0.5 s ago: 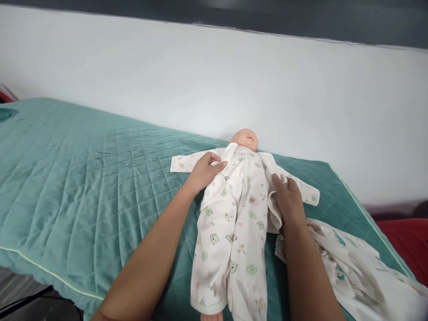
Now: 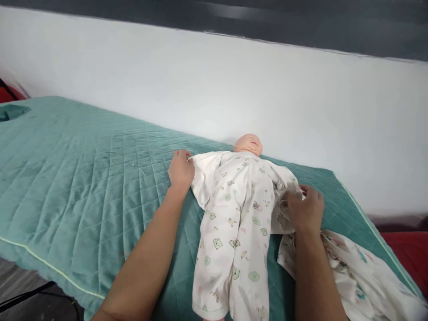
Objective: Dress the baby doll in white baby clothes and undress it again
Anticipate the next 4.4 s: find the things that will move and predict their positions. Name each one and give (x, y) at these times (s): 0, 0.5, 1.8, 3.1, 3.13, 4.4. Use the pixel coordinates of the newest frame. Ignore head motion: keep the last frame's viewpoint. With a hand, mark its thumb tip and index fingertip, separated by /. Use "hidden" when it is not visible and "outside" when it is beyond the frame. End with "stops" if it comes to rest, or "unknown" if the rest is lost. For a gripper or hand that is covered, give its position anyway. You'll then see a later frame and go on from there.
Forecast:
baby doll: (245, 164) (245, 164) (245, 164) (243, 156) (243, 157) (246, 176)
white baby shirt with green animal print: (211, 171) (212, 183) (210, 172) (202, 184) (201, 184) (205, 187)
left hand: (189, 159)/(191, 156) (218, 162)/(223, 156) (204, 167)/(209, 154) (201, 161)/(204, 153) (201, 161)/(204, 153) (207, 163)/(211, 152)
right hand: (292, 192)/(299, 184) (273, 183)/(270, 171) (275, 183)/(284, 174) (207, 165)/(209, 161) (207, 165)/(209, 161) (217, 157)/(217, 150)

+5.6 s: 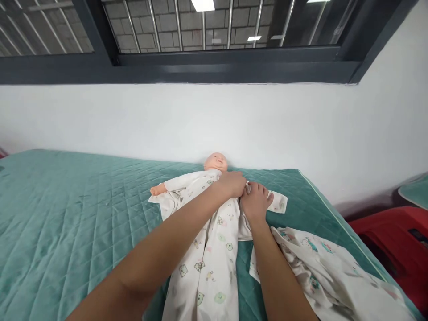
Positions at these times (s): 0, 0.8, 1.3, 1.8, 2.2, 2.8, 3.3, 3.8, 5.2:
baby doll: (209, 178) (204, 179) (198, 170) (197, 175) (207, 182) stops
white baby shirt with green animal print: (245, 218) (244, 214) (241, 208) (244, 209) (248, 210) stops
white baby pants with green animal print: (207, 259) (207, 259) (207, 259) (207, 259) (199, 258) (199, 242) (195, 251) (195, 267) (201, 261)
left hand: (240, 187)/(241, 188) (239, 194)/(241, 189) (231, 179)/(235, 174) (233, 182)/(237, 175) (208, 176)/(208, 171) (199, 184)/(199, 185) (198, 181)/(199, 185) (192, 193)/(193, 193) (177, 214)/(180, 207)
right hand: (245, 186)/(246, 184) (252, 187)/(251, 185) (261, 183)/(260, 186) unknown

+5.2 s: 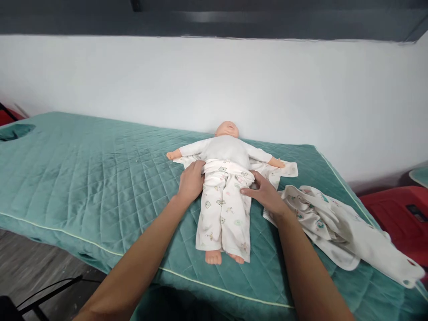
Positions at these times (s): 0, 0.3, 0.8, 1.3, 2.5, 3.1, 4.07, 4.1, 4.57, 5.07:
white baby pants with green animal print: (225, 207) (222, 202) (223, 202) (221, 200) (216, 207) (219, 207) (216, 218) (217, 218) (226, 261) (237, 284)
left hand: (203, 172)/(205, 166) (205, 167)/(207, 156) (207, 167)/(207, 165) (206, 163)/(203, 166) (197, 187)/(200, 181) (195, 209)/(201, 194) (209, 259)/(201, 212) (211, 261)/(202, 213) (206, 283)/(215, 250) unknown
right hand: (240, 189)/(241, 175) (237, 182)/(240, 177) (235, 178)/(235, 180) (230, 191)/(231, 178) (228, 200)/(240, 207) (232, 197)/(237, 200) (223, 247)/(232, 224) (222, 247)/(231, 225) (251, 285)/(254, 271) unknown

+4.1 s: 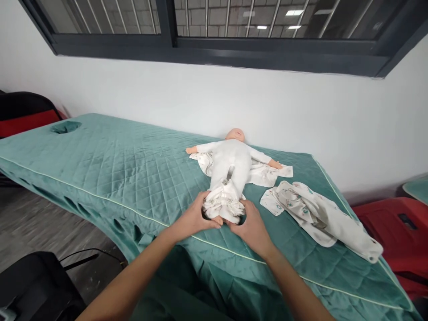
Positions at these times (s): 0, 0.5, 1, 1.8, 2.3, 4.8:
baby doll: (232, 158) (232, 158) (232, 158) (232, 158) (232, 158) (168, 134)
white baby pants with green animal print: (223, 203) (229, 231) (239, 196) hidden hidden (198, 180)
left hand: (220, 223)/(214, 193) (217, 232)/(223, 216) (216, 200)/(225, 162) unknown
right hand: (228, 219)/(235, 205) (247, 235)/(250, 227) (301, 208)/(292, 184) unknown

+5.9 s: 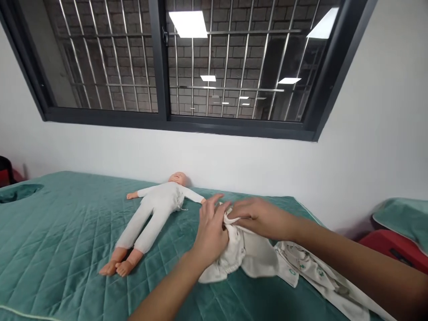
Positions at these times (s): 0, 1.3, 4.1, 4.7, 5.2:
white baby shirt with green animal print: (255, 254) (240, 265) hidden hidden hidden
white baby pants with green animal print: (226, 250) (248, 237) hidden hidden hidden
white baby shirt with teal print: (354, 301) (354, 301) hidden (266, 252) (271, 237)
white baby pants with teal print: (311, 267) (311, 267) hidden (244, 230) (234, 233)
left hand: (225, 222)/(232, 207) (236, 240)/(233, 217) (250, 241)/(249, 232) (241, 223)/(235, 227) (232, 219)/(228, 225)
right hand: (234, 220)/(227, 226) (239, 228)/(222, 227) unknown

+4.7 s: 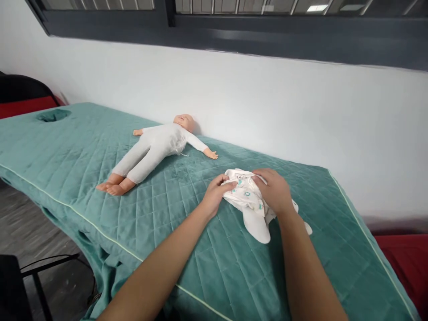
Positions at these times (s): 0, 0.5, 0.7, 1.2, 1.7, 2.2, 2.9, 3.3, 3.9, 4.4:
white baby shirt with teal print: (257, 216) (276, 202) (255, 210) (266, 216) (280, 239) hidden hidden (255, 290) (232, 233) (236, 201)
white baby pants with teal print: (243, 187) (232, 188) (261, 180) (394, 253) (358, 278) (380, 295) stops
left hand: (238, 180)/(230, 182) (228, 173)/(223, 178) (235, 180)/(233, 176) (235, 178)/(231, 181) (242, 194)/(236, 185) outside (246, 159)/(238, 163) (207, 179)/(208, 168) (219, 189)/(220, 177) (224, 175)/(223, 161)
right hand: (258, 174)/(253, 172) (228, 195)/(231, 176) (248, 181)/(251, 172) (410, 226)/(395, 222) (335, 249)/(354, 228) (338, 202)/(306, 172) outside/(406, 234) (327, 209)/(313, 198) (245, 199)/(260, 193) (252, 185)/(259, 180)

